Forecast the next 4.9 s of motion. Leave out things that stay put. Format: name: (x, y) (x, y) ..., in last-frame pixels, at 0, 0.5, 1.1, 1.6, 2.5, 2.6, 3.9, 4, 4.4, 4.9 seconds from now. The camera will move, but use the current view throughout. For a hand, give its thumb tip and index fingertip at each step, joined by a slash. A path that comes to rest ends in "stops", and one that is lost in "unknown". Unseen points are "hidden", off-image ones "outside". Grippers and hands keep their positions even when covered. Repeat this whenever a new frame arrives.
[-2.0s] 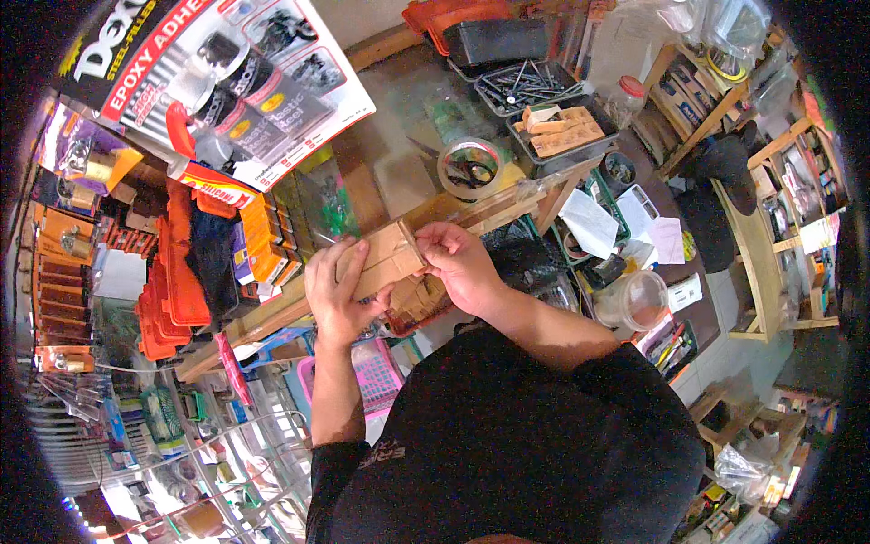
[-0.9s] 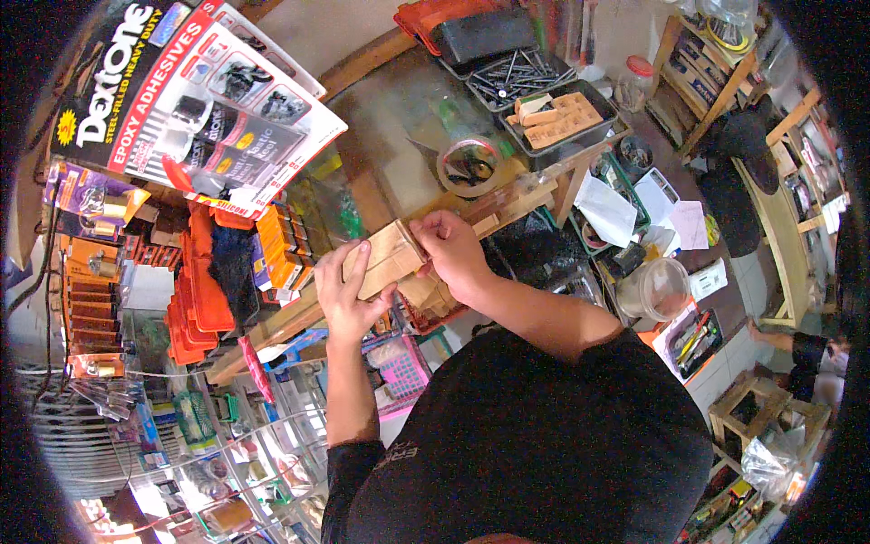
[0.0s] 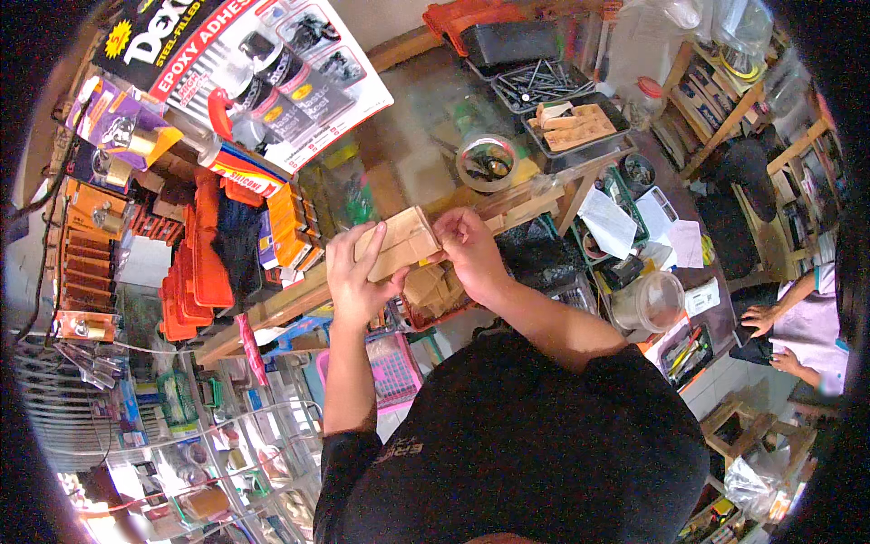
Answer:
small brown cardboard box: (396, 243) (389, 246) (386, 244) (384, 244) (377, 224) (375, 223) (366, 195) (367, 196) (376, 206) (373, 209)
left hand: (402, 267)/(384, 225) (400, 268)/(386, 222) (405, 269)/(387, 221) (404, 270)/(386, 223) (396, 236)/(376, 212) (396, 236)/(376, 212) (394, 219)/(374, 184) (400, 226)/(383, 190) (415, 255)/(414, 230) (422, 264)/(417, 236)
right hand: (435, 225)/(437, 224) (437, 242)/(440, 221) (438, 256)/(438, 244) (428, 251)/(424, 221) (461, 231)/(458, 208) (457, 232)/(454, 207) (425, 138)/(416, 155) (427, 140)/(418, 157) (429, 162)/(432, 165) (449, 184)/(450, 171)

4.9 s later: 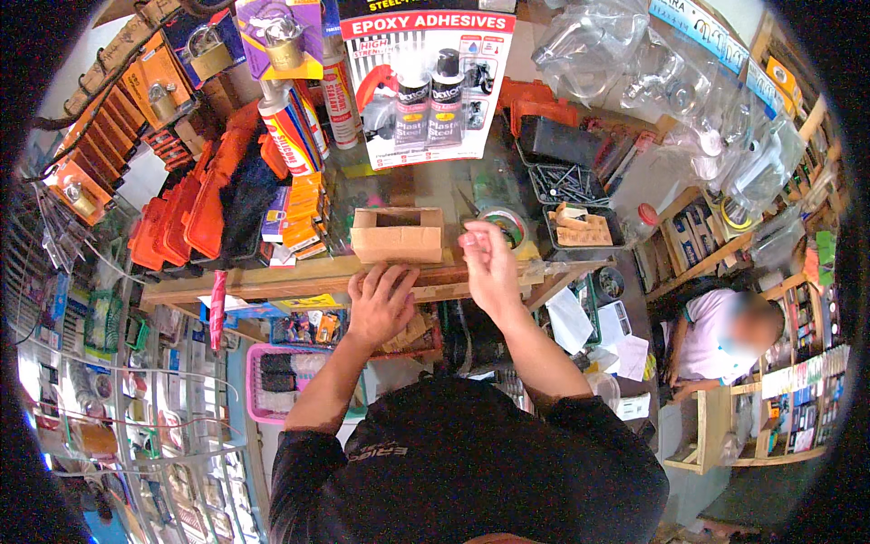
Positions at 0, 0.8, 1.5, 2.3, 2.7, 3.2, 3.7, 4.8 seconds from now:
roll of clear tape: (502, 227) (500, 232) (450, 335) (405, 348) (383, 356) (367, 378) (357, 387) (363, 396)
left hand: (407, 297)/(415, 271) (398, 425)/(394, 416) (430, 370)/(422, 341) (418, 394)/(414, 370) (395, 376)/(397, 350) (381, 384)/(384, 353) (379, 402)/(367, 366) (372, 403)/(367, 379)
right hand: (466, 238)/(469, 227) (497, 260)/(500, 248) (482, 326)/(471, 325) (451, 306)/(421, 313) (413, 370)/(398, 365) (404, 409)/(398, 401) (391, 409)/(394, 398) (392, 423)/(392, 411)

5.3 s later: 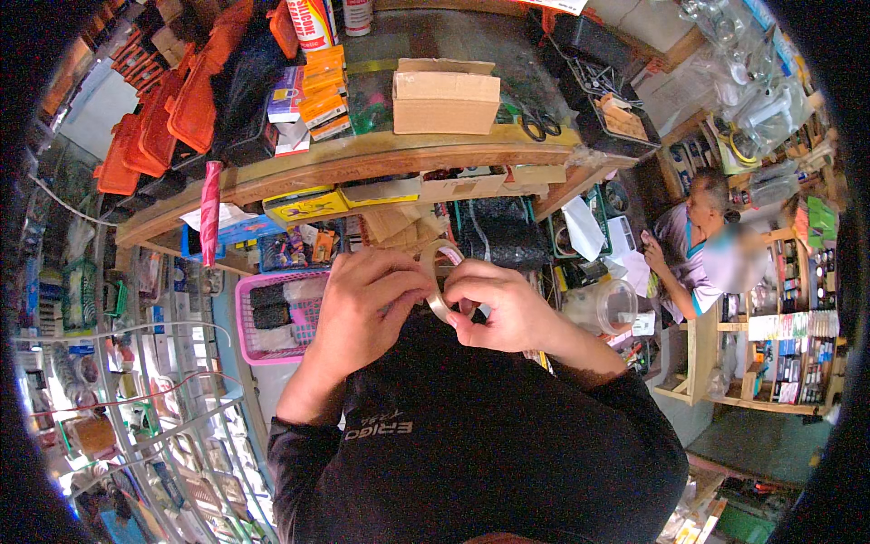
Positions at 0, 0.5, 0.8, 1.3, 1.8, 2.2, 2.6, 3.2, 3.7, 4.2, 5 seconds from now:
roll of clear tape: (443, 280) (438, 281) (438, 278) (438, 282) (431, 285) (431, 287) (427, 288) (429, 294) (420, 304) (417, 311) (418, 295)
left hand: (421, 298)/(425, 284) (413, 304)/(418, 288) (412, 305)/(414, 287) (411, 314)/(412, 300) (414, 316)/(413, 301) (403, 310)/(402, 288) (406, 315)/(403, 293) (406, 332)/(404, 317) (409, 345)/(405, 326) (389, 332)/(383, 312) (398, 326)/(396, 307)
right hand: (452, 325)/(453, 307) (449, 325)/(449, 306) (446, 321)/(448, 302) (444, 320)/(446, 302) (441, 330)/(444, 313) (441, 326)/(444, 309) (440, 327)/(440, 311) (442, 330)/(442, 314) (434, 353)/(435, 332) (436, 352)/(437, 335) (432, 332)/(432, 317)

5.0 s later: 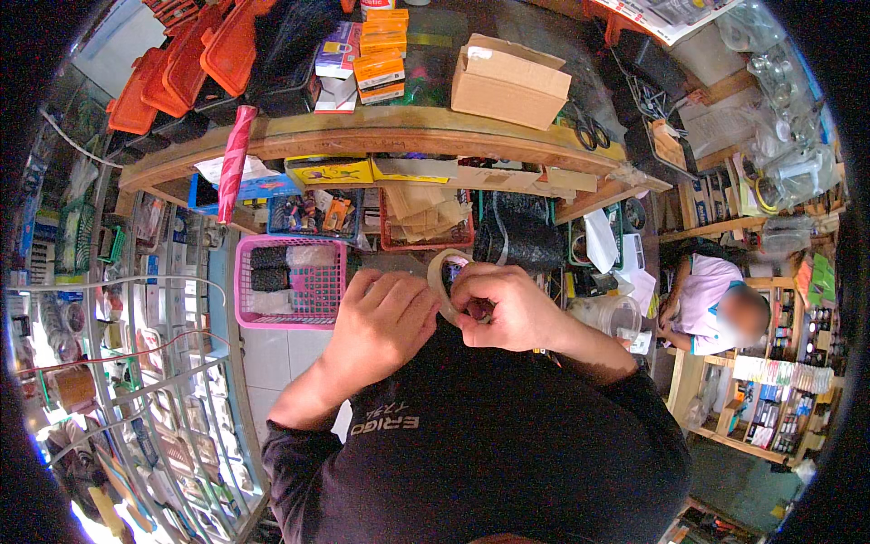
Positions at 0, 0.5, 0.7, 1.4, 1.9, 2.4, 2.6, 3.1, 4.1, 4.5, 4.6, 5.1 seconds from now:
roll of clear tape: (451, 286) (451, 289) (435, 307) (439, 343) (453, 349) (456, 353) (456, 350) (468, 352) (472, 358) stops
black-handled scissors: (586, 126) (586, 126) (586, 126) (586, 126) (582, 120) (590, 127) (607, 160) (566, 323) (518, 323) stops
left hand: (426, 314)/(430, 295) (423, 293)/(423, 276) (405, 265)/(397, 252) (419, 271)/(411, 274) (445, 284)/(435, 280) (450, 285)/(440, 280) (455, 282)/(444, 278) (480, 288)/(464, 283) (483, 283)/(465, 288) (483, 285)/(467, 287) (482, 285)/(467, 287) (481, 295)/(463, 293)
right hand: (459, 325)/(462, 309) (457, 335)/(463, 317) (450, 349)/(459, 333) (515, 296)/(510, 279) (590, 123)/(600, 119) (595, 146)/(604, 141) (622, 182)/(614, 165) (598, 366)/(569, 324) (561, 356)/(517, 329) stops

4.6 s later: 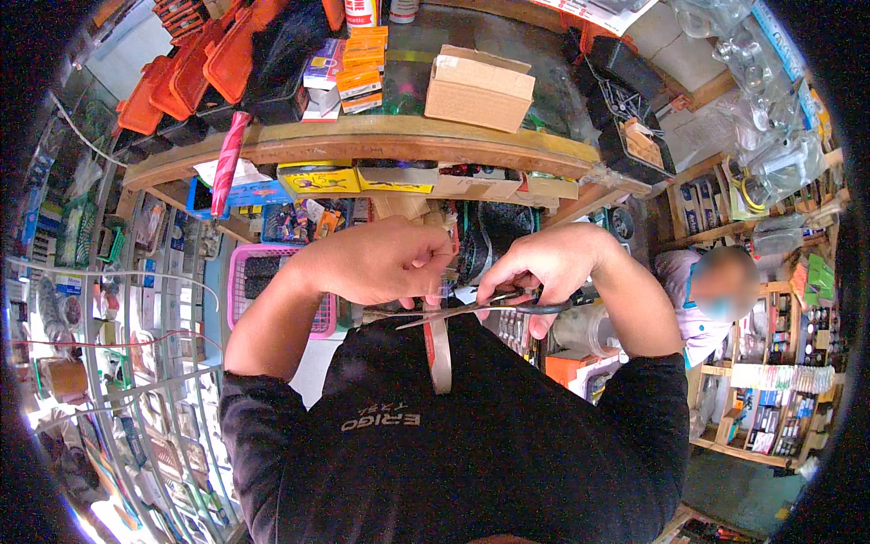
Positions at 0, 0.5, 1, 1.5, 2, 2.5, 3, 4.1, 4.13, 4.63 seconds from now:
roll of clear tape: (438, 348) (440, 352) (440, 350) (440, 351) (442, 347) (445, 340) (442, 343) (468, 313) (469, 312) (498, 294)
black-handled scissors: (480, 309) (478, 309) (475, 308) (479, 310) (480, 310) (486, 317) (492, 338) (563, 160) (560, 157) (545, 123)
small piece of clear tape: hidden hidden hidden hidden hidden hidden hidden (468, 227) (468, 227) (476, 212)
left hand: (447, 274)/(434, 277) (446, 282)/(429, 282) (441, 285)/(429, 281) (446, 277)/(432, 280) (449, 277)/(434, 279) (448, 269)/(435, 274) (447, 271)/(431, 276) (453, 234)/(448, 245) (454, 234)/(450, 243) (465, 219)/(466, 225)
right hand: (538, 348)/(483, 318) (537, 350)/(483, 318) (527, 350)/(481, 319) (531, 352)/(483, 322) (526, 348)/(485, 319) (536, 358)/(487, 326) (540, 379)/(501, 350) (541, 183)/(566, 184) (538, 179)/(568, 182) (535, 137)/(558, 141)

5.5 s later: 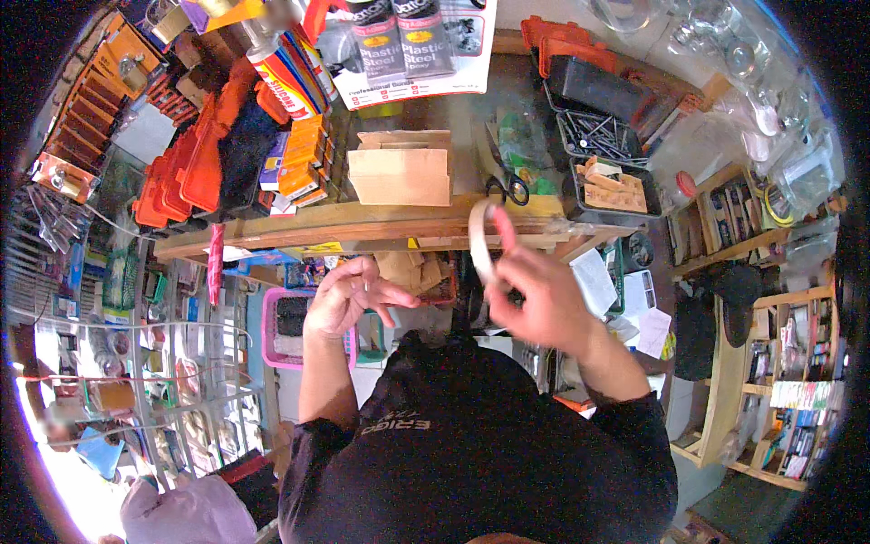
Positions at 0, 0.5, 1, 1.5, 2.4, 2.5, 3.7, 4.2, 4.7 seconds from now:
roll of clear tape: (492, 245) (505, 187) stops
small piece of clear tape: (367, 283) (339, 274) (362, 289) (372, 299) (381, 288) (383, 286) (405, 287) stops
left hand: (359, 277)/(369, 284) (340, 308)/(341, 299) (345, 320)/(348, 312) (355, 323)/(357, 311) (376, 293)/(375, 287) (378, 292)/(378, 286) (402, 281)/(401, 286) (403, 282)/(402, 288) (401, 288)/(402, 279)
right hand: (494, 292)/(501, 284) (503, 211)/(510, 193) (364, 311)/(356, 313) (369, 317)/(360, 318) (389, 318)/(388, 309) (388, 316)/(387, 307) (410, 299)/(414, 288) (408, 304)/(415, 287) (412, 295)/(411, 293)

